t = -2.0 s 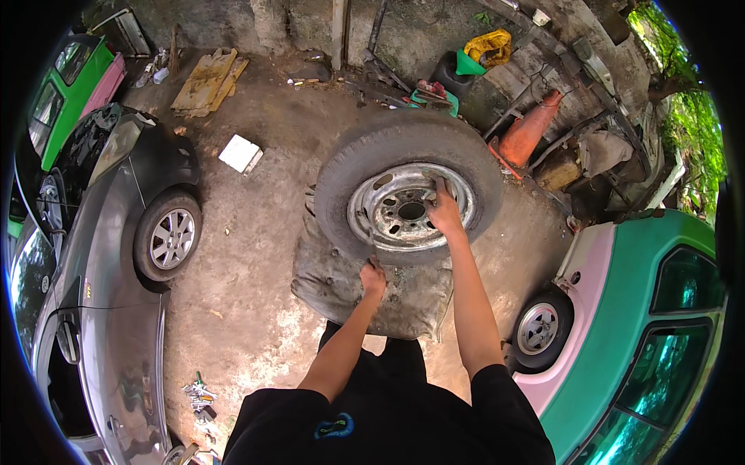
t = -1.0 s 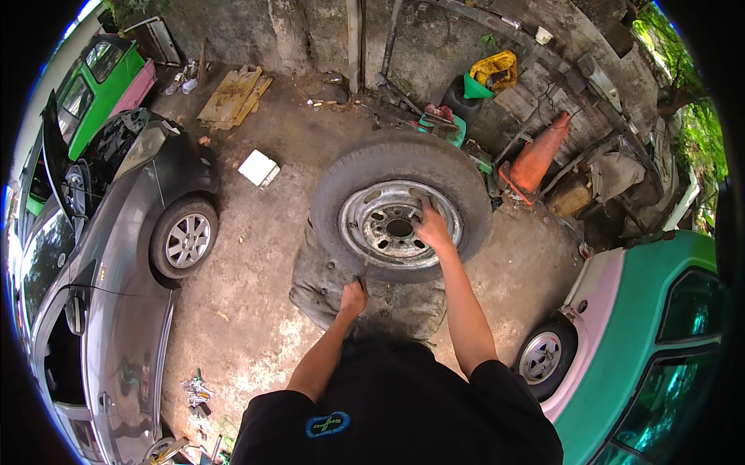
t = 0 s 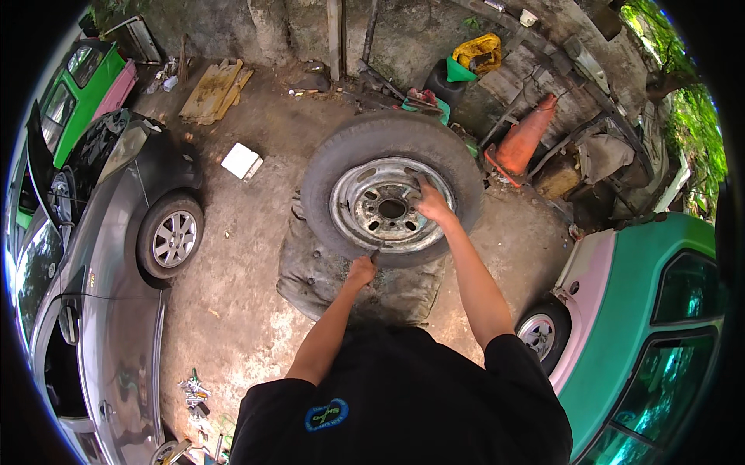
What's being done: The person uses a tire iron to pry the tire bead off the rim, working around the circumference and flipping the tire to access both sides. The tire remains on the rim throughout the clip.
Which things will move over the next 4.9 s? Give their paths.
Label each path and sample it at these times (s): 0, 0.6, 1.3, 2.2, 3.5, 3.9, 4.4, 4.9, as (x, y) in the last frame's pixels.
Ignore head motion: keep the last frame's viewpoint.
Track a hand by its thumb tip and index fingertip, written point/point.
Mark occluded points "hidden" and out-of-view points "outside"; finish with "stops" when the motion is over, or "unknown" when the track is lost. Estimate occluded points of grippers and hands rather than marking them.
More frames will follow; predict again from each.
short metal tire iron: (374, 256) (369, 250) (363, 260) (354, 254) (384, 260) (363, 257) (378, 259) (381, 261)
left hand: (375, 261)/(369, 269) (368, 259)/(357, 266) (359, 266)/(353, 269) (353, 261)/(343, 258) (388, 265)/(375, 267) (368, 263)/(359, 262) (382, 259)/(373, 264) (383, 263)/(373, 266)
right hand: (410, 200)/(417, 173) (424, 195)/(416, 187) (423, 208)/(417, 198) (418, 214)/(416, 197) stops

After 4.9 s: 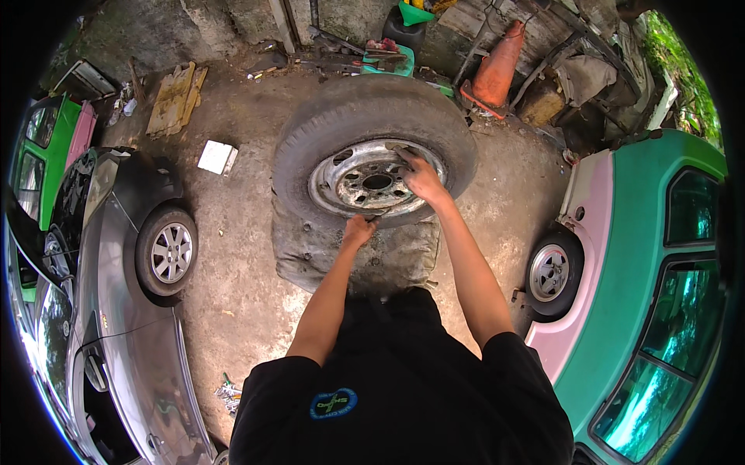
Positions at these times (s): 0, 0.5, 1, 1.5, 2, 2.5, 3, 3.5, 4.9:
short metal tire iron: (372, 220) (350, 223) (360, 229) (355, 242) (371, 261) stops
short metal tire iron: hidden hidden hidden hidden hidden (365, 236) (378, 227) (368, 230) (349, 225)
left hand: (377, 222)/(367, 227) (349, 226)/(343, 229) (360, 238)/(354, 234) (356, 244)/(350, 224) (367, 251)/(357, 222) (372, 252)/(368, 229) (377, 243)/(379, 231) (366, 245)/(363, 244) (355, 239)/(353, 221)

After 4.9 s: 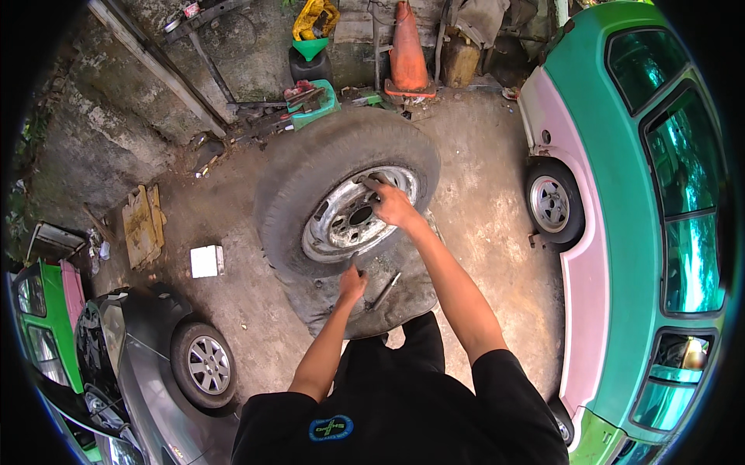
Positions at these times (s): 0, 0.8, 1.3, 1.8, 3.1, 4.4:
short metal tire iron: (385, 291) (385, 291) (385, 291) (385, 291) (385, 291) (345, 271)
short metal tire iron: (354, 263) (373, 247) (379, 242) (362, 253) (363, 266) (341, 273)
left hand: (365, 271)/(355, 257) (382, 264)/(371, 244) (382, 266)/(376, 256) (371, 272)/(360, 245) (371, 277)/(364, 257) (350, 272)/(343, 271)

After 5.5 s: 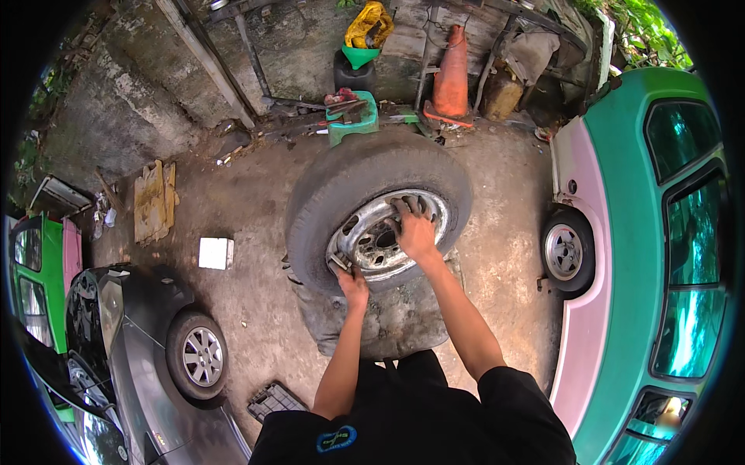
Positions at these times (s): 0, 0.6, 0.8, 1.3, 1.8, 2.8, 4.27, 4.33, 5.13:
car tire on silver steel rim: (382, 224) (382, 230) (378, 228) (380, 235) (379, 256) (378, 279) stops
short metal tire iron: (340, 263) (345, 279) (336, 272) (327, 276) (318, 274) (355, 314) (423, 283) (424, 284) (425, 297)
short metal tire iron: (336, 266) (342, 282) (333, 274) (324, 278) (335, 292) (358, 319) hidden hidden hidden
left hand: (353, 268)/(338, 256) (358, 284)/(348, 277) (348, 277)/(343, 270) (345, 281)/(342, 272) (332, 280)/(331, 272) (355, 287)/(366, 283) (377, 291)/(392, 269) stops
right hand: (389, 222)/(395, 202) (421, 227)/(429, 221) (414, 224)/(426, 217) (416, 248)/(425, 239) (411, 245)/(423, 249) (366, 315)/(367, 314) (423, 291)/(428, 287) (420, 292)/(424, 289) (427, 296)/(429, 293)

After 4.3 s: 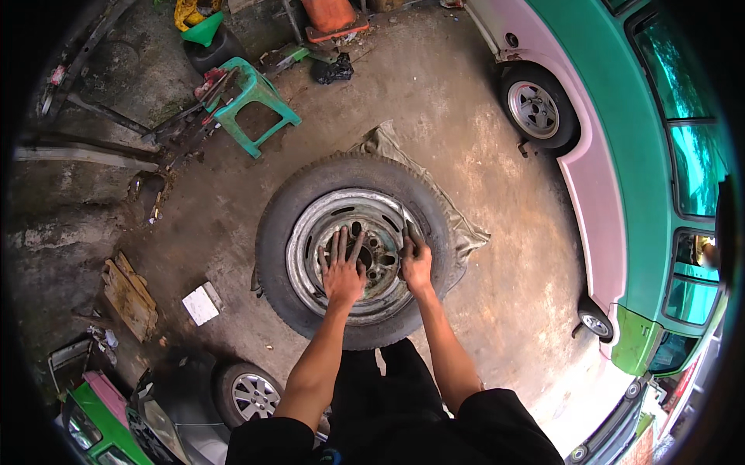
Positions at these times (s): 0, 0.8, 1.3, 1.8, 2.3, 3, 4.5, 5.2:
short metal tire iron: (406, 227) (417, 240) (412, 230) stops

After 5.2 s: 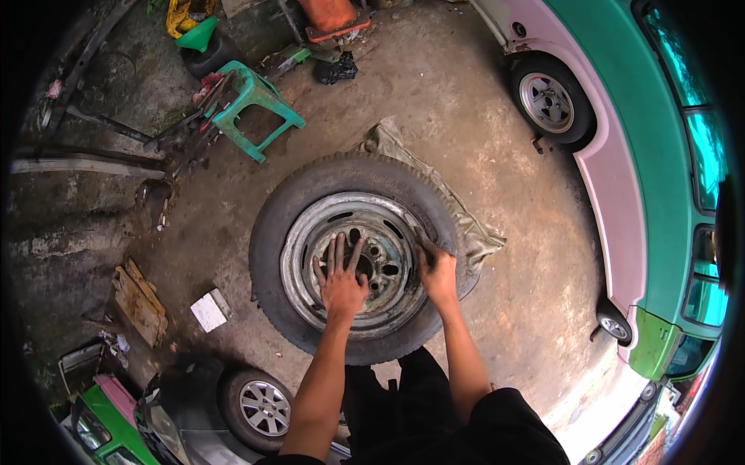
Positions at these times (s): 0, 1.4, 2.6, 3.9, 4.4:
short metal tire iron: (421, 239) (454, 279) (433, 254) (430, 253) (430, 260)
short metal tire iron: hidden (469, 290) (405, 247) (412, 247) (415, 253)
left hand: (360, 276)/(360, 239) (362, 272)/(362, 237) (417, 242)/(412, 243) stops
right hand: (421, 248)/(423, 237) (451, 289)/(451, 273) (435, 260)/(430, 251) (432, 263)/(428, 257) (428, 265)/(426, 262)

